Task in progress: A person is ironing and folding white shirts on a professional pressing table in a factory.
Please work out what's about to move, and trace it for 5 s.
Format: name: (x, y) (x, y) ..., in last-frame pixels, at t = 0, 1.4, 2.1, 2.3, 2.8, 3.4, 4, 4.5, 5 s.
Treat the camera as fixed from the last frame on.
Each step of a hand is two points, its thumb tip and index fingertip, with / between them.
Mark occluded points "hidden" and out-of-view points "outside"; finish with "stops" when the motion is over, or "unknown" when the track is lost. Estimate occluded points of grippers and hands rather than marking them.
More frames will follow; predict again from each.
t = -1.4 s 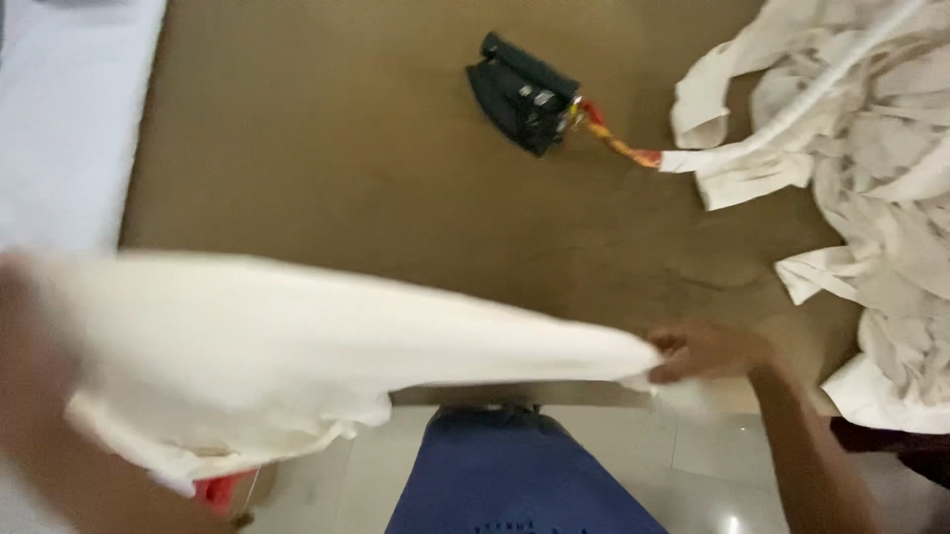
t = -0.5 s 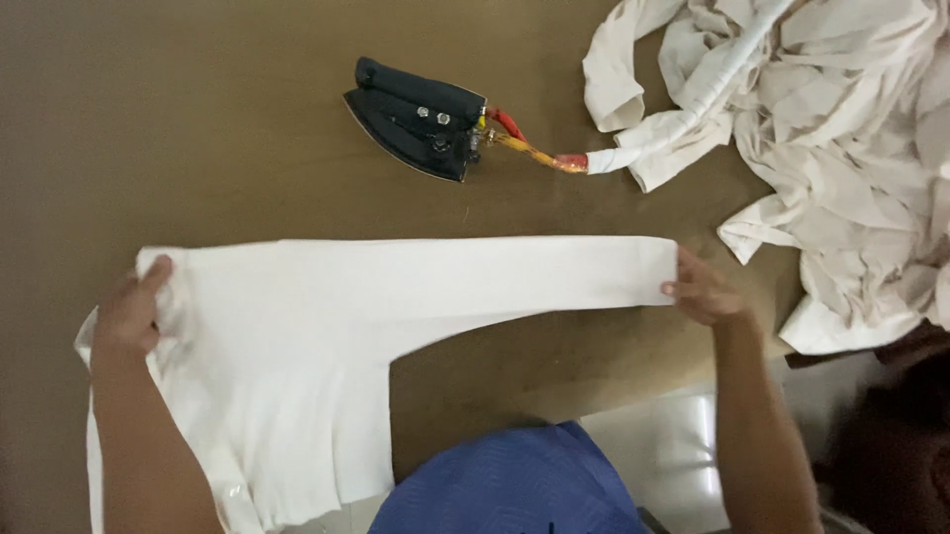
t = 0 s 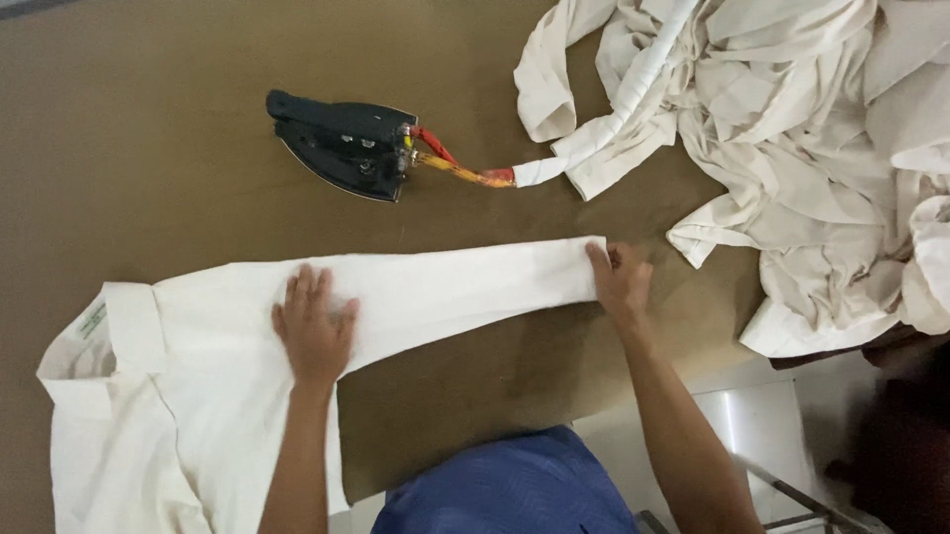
white long-sleeved collared shirt: (215, 408) (212, 421) (213, 441) (213, 441) (213, 441) (226, 429) (261, 437) (586, 406) (566, 369)
black steam iron with hose: (346, 145) (346, 145) (568, 285) (593, 269) (398, 345) (371, 297) (426, 120) stops
left hand: (354, 299)/(325, 275) (361, 329)/(332, 303) (376, 378)/(386, 345) (326, 396)/(350, 358) (206, 372)/(174, 348) (101, 417)/(93, 433) (266, 435)/(250, 428) outside outside/(104, 511)
right hand: (592, 245)/(602, 252) (486, 150)/(500, 142) (536, 272)/(567, 273) (568, 250)/(602, 254) (322, 369)/(362, 329) (278, 303)/(336, 285) (322, 333)/(311, 323) (434, 340)/(423, 333) (552, 253)/(518, 238)

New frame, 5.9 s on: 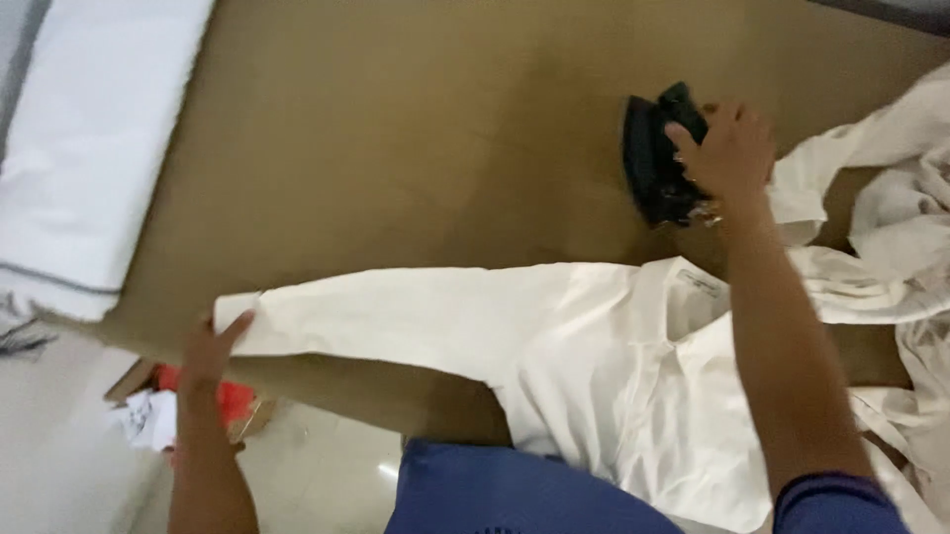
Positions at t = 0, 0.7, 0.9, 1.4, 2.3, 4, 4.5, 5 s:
white long-sleeved collared shirt: (638, 393) (504, 446) (481, 434) (567, 432) (649, 418) (460, 358) (474, 375) (465, 379)
black steam iron with hose: (668, 156) (432, 349) (333, 355) (383, 343) (558, 167) stops
left hand: (249, 318)/(225, 307) (206, 349)/(196, 319) (203, 356)/(191, 315) (270, 325)/(252, 295) (513, 304)/(502, 299) (279, 354)/(249, 335) (295, 399)/(279, 396) (471, 290)/(480, 258)
right hand: (669, 132)/(709, 131) (379, 362)/(425, 362) (265, 377)/(322, 357) (327, 352)/(378, 354) (732, 331)/(741, 312) (682, 446)/(687, 457) (616, 476)/(632, 492) (521, 288)/(518, 251)

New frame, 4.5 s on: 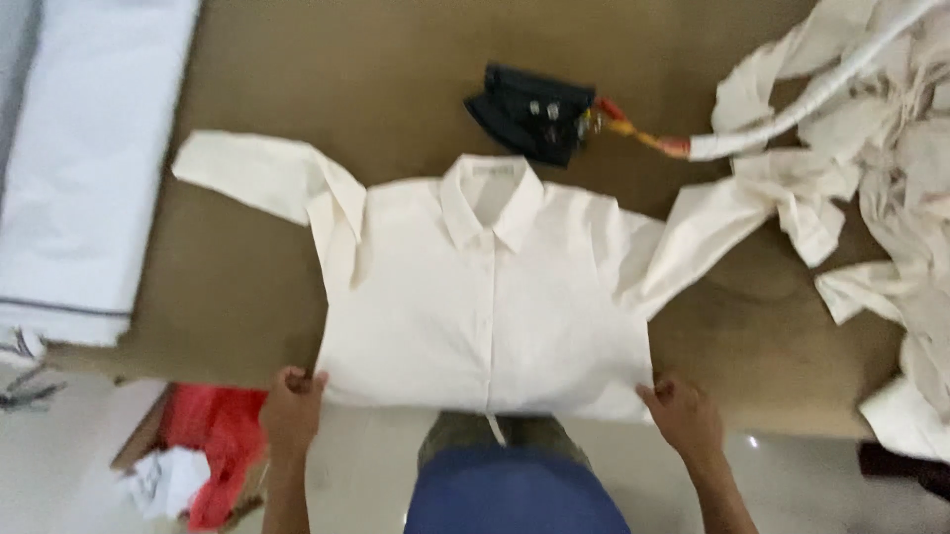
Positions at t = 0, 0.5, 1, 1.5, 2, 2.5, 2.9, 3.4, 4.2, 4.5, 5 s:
white long-sleeved collared shirt: (490, 311) (483, 298) (477, 259) (483, 296) (470, 295) (479, 293) (489, 301) (489, 301) (482, 197) (482, 109) (476, 176)
black steam iron with hose: (533, 114) (533, 114) (533, 114) (562, 125) (531, 293) (455, 349) (457, 347) (715, 372) (732, 318) stops
left hand: (321, 368)/(304, 370) (474, 225)/(477, 196) (466, 193)/(464, 169) (493, 221)/(487, 212) (497, 217)/(485, 193) (334, 261)/(322, 262) (358, 301)/(359, 288) (394, 267)/(391, 259) (375, 33)/(367, 28) outside (553, 237)/(553, 210)
right hand: (640, 383)/(658, 396) (519, 219)/(510, 184) (507, 157)/(511, 132) (535, 108)/(564, 120) (492, 259)/(526, 265) (380, 355)/(416, 328) (385, 349)/(421, 334) (694, 342)/(723, 331) (610, 40)/(619, 45) (645, 9)/outside (701, 214)/(705, 203)

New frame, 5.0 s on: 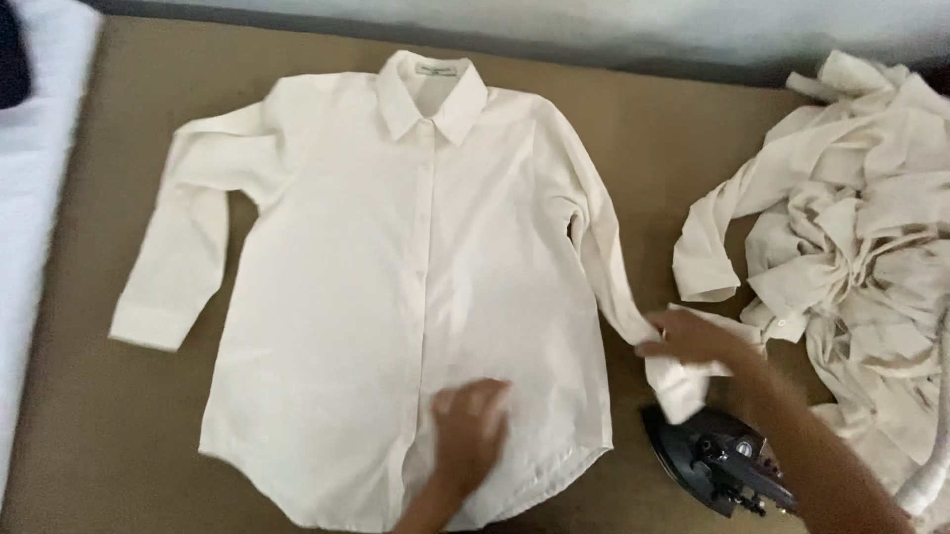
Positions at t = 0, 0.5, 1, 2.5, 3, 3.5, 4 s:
white long-sleeved collared shirt: (420, 297) (425, 296) (420, 322) (426, 334) (426, 334) (430, 332) (400, 323)
black steam iron with hose: (712, 461) (688, 428) (543, 369) (531, 464) (700, 439) (723, 419) (723, 419)
left hand: (505, 409)/(504, 378) (625, 482)/(622, 431) (437, 516)/(434, 502) (432, 513)/(367, 531) (505, 520)/(468, 508) (527, 497)/(518, 484) (378, 501)/(382, 495)
right hand: (652, 330)/(655, 313) (679, 464)/(683, 418) (509, 413)/(527, 369) outside/(520, 492) (693, 473)/(726, 459) (611, 422)/(614, 413) (418, 501)/(417, 491)

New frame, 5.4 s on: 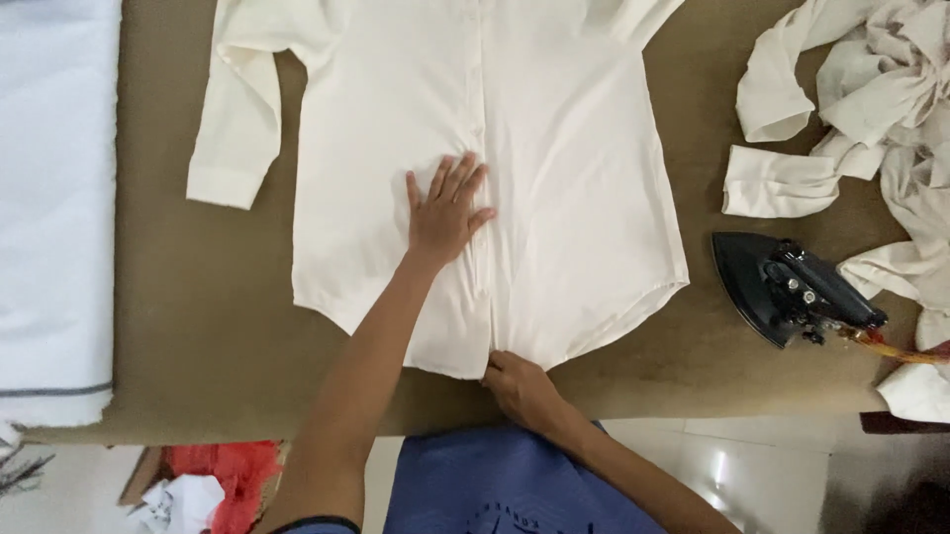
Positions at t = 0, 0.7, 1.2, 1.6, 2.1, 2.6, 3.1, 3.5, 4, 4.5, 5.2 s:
white long-sleeved collared shirt: (482, 163) (488, 187) (475, 166) (479, 180) (482, 170) (494, 169) (486, 170) (485, 152) (482, 154) (480, 170) (480, 170)
black steam iron with hose: (787, 288) (762, 287) (499, 230) (477, 343) (447, 368) (371, 324) (381, 350) (377, 171) (342, 286) (382, 280) (578, 273)
left hand: (492, 211)/(482, 168) (487, 388)/(488, 380) (481, 399)/(484, 387) (360, 346)/(367, 338) (299, 281)/(302, 288) (277, 267)/(265, 269) (99, 29)/(61, 25) (290, 256)/(293, 252) (271, 317)/(278, 326) (259, 331)/(263, 330) (530, 380)/(528, 358)
right hand: (483, 378)/(487, 381) (753, 233)/(767, 207) (446, 191)/(473, 174) (414, 328)/(439, 300) (385, 385)/(419, 364) (297, 324)/(335, 318) (313, 374)/(341, 349) (312, 150)/(340, 156) (267, 286)/(303, 270) (318, 269)/(345, 246) (550, 251)/(568, 236)

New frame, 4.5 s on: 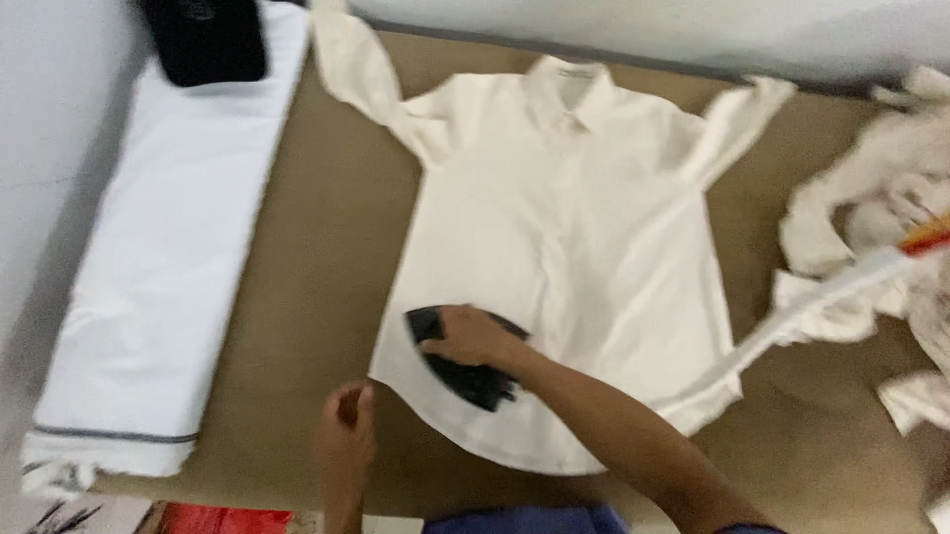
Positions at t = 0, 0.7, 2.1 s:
white long-sleeved collared shirt: (561, 267) (561, 267) (520, 424)
black steam iron with hose: (466, 353) (648, 362) (811, 388)
left hand: (367, 394)/(363, 393) (607, 464)/(605, 442) (356, 447)/(326, 426)
right hand: (423, 340)/(441, 320) (630, 340)/(640, 328) (684, 509)/(709, 508)

